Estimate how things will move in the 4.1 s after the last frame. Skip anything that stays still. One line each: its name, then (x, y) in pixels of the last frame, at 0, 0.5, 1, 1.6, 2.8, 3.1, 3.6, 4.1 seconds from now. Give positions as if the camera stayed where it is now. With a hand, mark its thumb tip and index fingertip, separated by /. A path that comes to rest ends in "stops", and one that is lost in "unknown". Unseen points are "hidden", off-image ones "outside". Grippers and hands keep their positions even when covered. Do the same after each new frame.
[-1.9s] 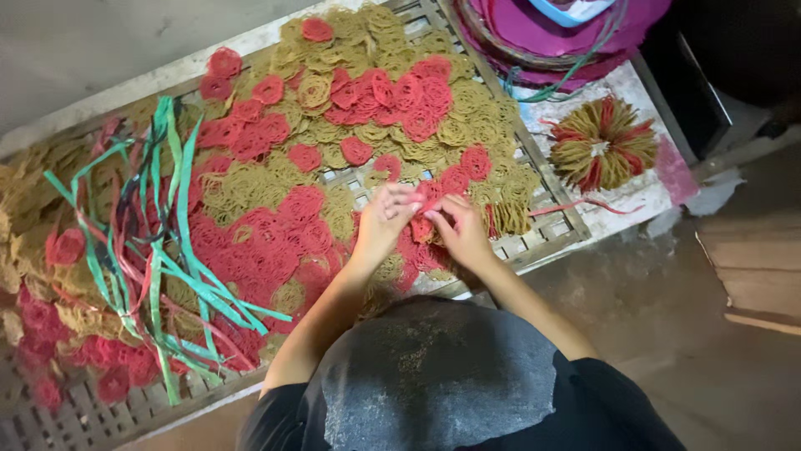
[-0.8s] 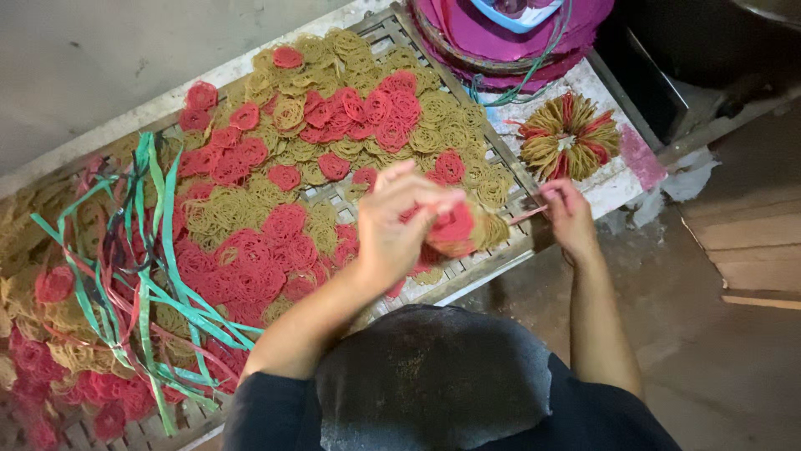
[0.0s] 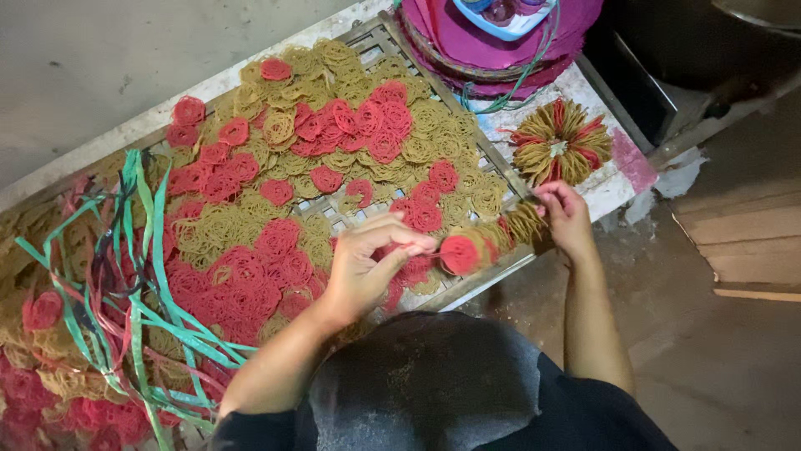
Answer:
red string threaded with crackers: (494, 238) (477, 229) (471, 229) (482, 221) (463, 229) (459, 234) (462, 234) (477, 228)
red lacy cracker: (458, 254) (430, 241) hidden hidden hidden hidden hidden hidden
tan lacy cracker: hidden hidden hidden hidden (305, 202) (351, 222) (370, 237) hidden
left hand: (419, 247)/(429, 242) (350, 241)/(358, 235) (392, 225)/(400, 216) (444, 97)/(441, 54) (305, 209)/(305, 194) (361, 235)/(354, 204) (369, 257)/(379, 219) (376, 209)/(380, 169)
right hand: (538, 189)/(532, 188) (535, 203)/(530, 192) (405, 226)/(390, 223) (427, 225)/(421, 233) (392, 221)/(390, 222) (381, 236)/(384, 238) (391, 232)/(392, 230) (425, 222)/(410, 224)

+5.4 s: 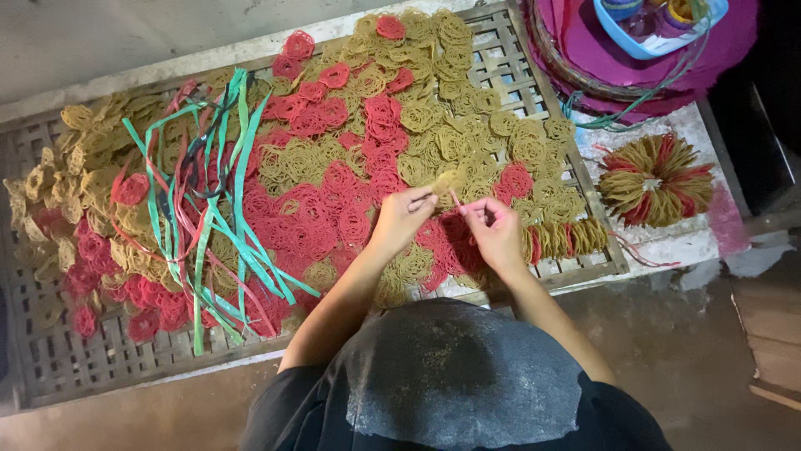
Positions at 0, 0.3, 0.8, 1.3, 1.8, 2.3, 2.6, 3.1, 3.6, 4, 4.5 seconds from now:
red string threaded with crackers: (536, 242) (538, 243) (554, 243) (537, 243) (537, 242) (554, 238) (551, 239) (537, 241) (552, 239) (560, 238) (539, 239)
tan lacy cracker: (444, 187) (462, 211) hidden hidden hidden hidden hidden hidden hidden hidden hidden
tan lacy cracker: hidden hidden hidden (437, 195) (461, 203) hidden hidden hidden hidden hidden hidden
tan lacy cracker: hidden hidden hidden hidden hidden hidden (447, 173) (444, 192) (477, 217) hidden hidden
left hand: (435, 200)/(439, 187) (453, 212)/(466, 200) (451, 202)/(461, 166) (428, 185)/(440, 177) (449, 196)/(467, 187) (458, 184)/(468, 152) (441, 177)/(446, 165) (436, 192)/(446, 185) (475, 208)/(488, 196) (455, 221)/(475, 188) (440, 185)/(451, 177)
right hand: (464, 209)/(464, 212) (473, 213)/(471, 208) (501, 211)/(487, 215) (462, 218)/(460, 218) (470, 209)/(467, 207) (509, 205)/(496, 206) (491, 214)/(483, 211) (466, 211)/(462, 212) (504, 206)/(500, 190) (501, 215)/(496, 206) (467, 217)/(464, 217)

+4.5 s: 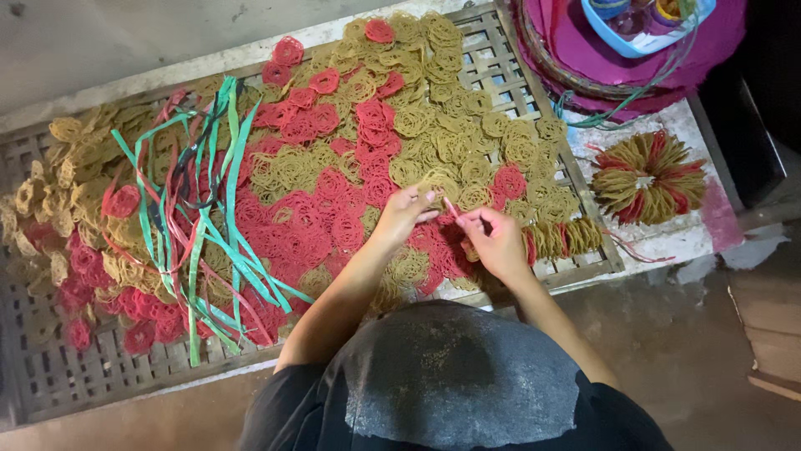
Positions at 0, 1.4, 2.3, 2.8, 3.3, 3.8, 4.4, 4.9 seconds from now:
red string threaded with crackers: (533, 242) (554, 240) (535, 240) (534, 240) (542, 239) (558, 240) (535, 240) (533, 241)
tan lacy cracker: hidden hidden (446, 185) (466, 203) hidden hidden hidden hidden
left hand: (434, 190)/(444, 181) (491, 187)/(512, 173) (443, 191)/(453, 170) (453, 205)/(472, 194) (479, 200)/(500, 177) (464, 186)/(482, 157) (437, 183)/(441, 163) (443, 192)/(449, 174)
right hand: (462, 221)/(459, 221) (501, 220)/(490, 219) (464, 213)/(465, 218) (469, 213)/(465, 214) (487, 220)/(477, 222) (503, 218)/(494, 214) (469, 211)/(464, 214) (466, 212)/(464, 215)

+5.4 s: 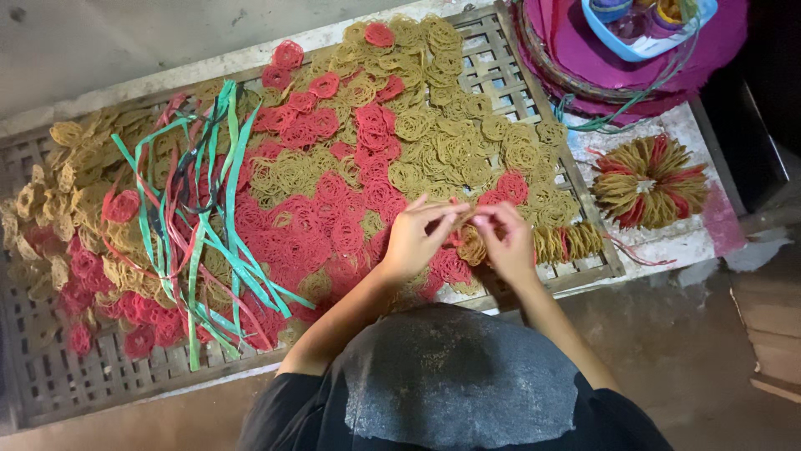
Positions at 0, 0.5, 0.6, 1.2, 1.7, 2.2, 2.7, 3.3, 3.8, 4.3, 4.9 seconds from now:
tan lacy cracker: hidden hidden hidden (435, 194) (456, 207) (463, 230) hidden hidden hidden hidden hidden
red lacy cracker: hidden hidden hidden hidden hidden hidden hidden (380, 191) (394, 184) (433, 202) (458, 236)
left hand: (451, 217)/(465, 207) (414, 191)/(437, 155) (396, 193)/(421, 162) (425, 193)/(439, 185) (439, 205)/(455, 196) (474, 215)/(480, 186) (377, 202)/(369, 185) (383, 191)/(375, 172) (383, 184)/(392, 167) (423, 208)/(436, 191) (446, 208)/(454, 186)
right hand: (479, 217)/(474, 214) (485, 221)/(474, 228) (483, 223)/(471, 228) (456, 220)/(452, 217) (462, 218)/(458, 218) (478, 220)/(473, 209) (464, 217)/(460, 216) (440, 217)/(441, 217) (440, 217)/(441, 217) (443, 211)/(444, 214) (456, 217)/(452, 214)

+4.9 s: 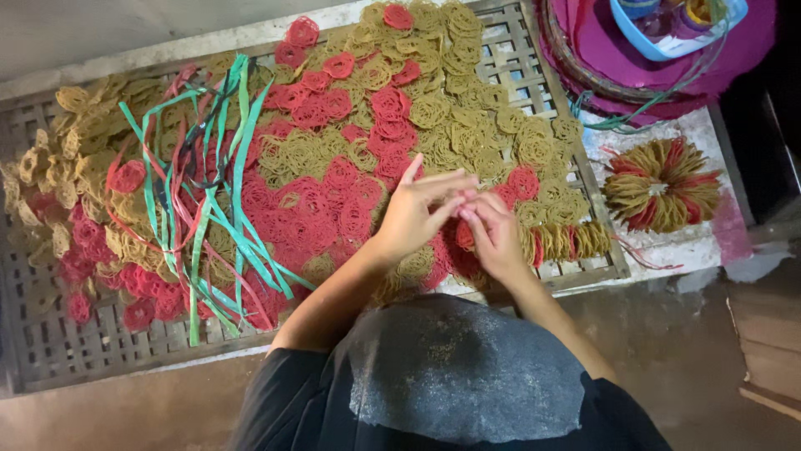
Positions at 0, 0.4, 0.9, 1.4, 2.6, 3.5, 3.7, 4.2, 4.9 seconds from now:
red lacy cracker: hidden hidden (406, 191) (424, 193) (471, 235) hidden hidden hidden hidden
tan lacy cracker: hidden hidden hidden hidden hidden (437, 175) (440, 177) (444, 185) (449, 189)
left hand: (458, 201)/(469, 180) (412, 217)/(406, 192) (412, 199)/(414, 177) (418, 189)/(430, 181) (468, 210)/(483, 196) (426, 175)/(429, 152) (429, 181)/(430, 157) (436, 189)/(438, 164) (439, 198)/(439, 179)

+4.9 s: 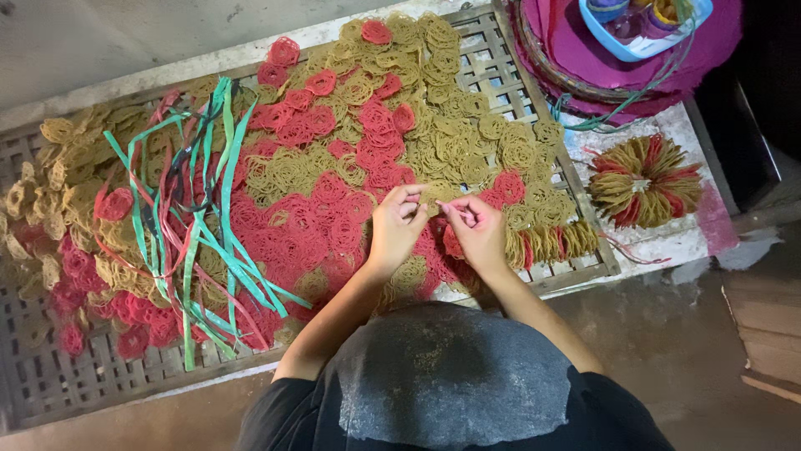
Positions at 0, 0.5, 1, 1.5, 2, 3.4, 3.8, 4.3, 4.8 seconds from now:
tan lacy cracker: (436, 197) (439, 199) (442, 202) (443, 204) (443, 203) (446, 210) (455, 231) hidden hidden
left hand: (427, 206)/(425, 188) (435, 211)/(433, 192) (438, 214)/(437, 197) (429, 213)/(438, 202) (434, 212)/(434, 199) (429, 213)/(442, 206) (429, 210)/(435, 204) (362, 171)/(340, 145) (396, 196)/(400, 170)
right hand: (446, 207)/(446, 209) (448, 207)/(451, 212) (449, 209)/(454, 214) (448, 213)/(448, 211) (450, 215)/(453, 211) (448, 215)/(455, 204) (470, 230)/(467, 220) (464, 217)/(458, 214) (428, 211)/(427, 211)

